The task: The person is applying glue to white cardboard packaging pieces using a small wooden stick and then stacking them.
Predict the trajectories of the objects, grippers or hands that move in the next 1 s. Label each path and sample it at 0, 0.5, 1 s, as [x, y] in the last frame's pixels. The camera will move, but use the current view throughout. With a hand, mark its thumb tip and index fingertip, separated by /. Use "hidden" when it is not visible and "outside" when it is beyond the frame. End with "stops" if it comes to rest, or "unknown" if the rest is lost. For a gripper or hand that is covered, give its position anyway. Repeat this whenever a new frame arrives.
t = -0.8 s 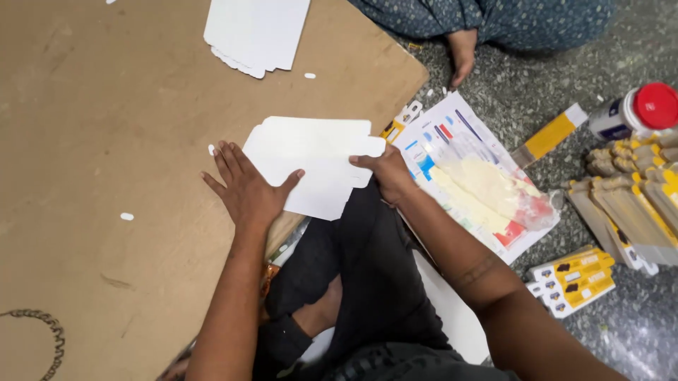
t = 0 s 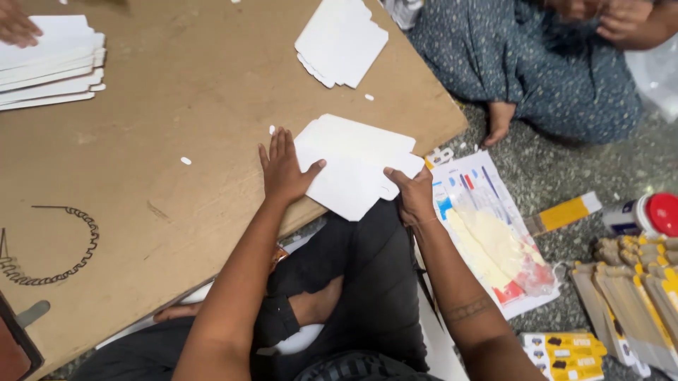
stack of white cardboard box blanks: [356, 165] [300, 232] [325, 222]
left hand: [325, 164]/[285, 133] [256, 254]/[262, 229] [281, 253]/[286, 227]
right hand: [387, 172]/[396, 157] [343, 203]/[338, 186] [375, 176]/[369, 166]

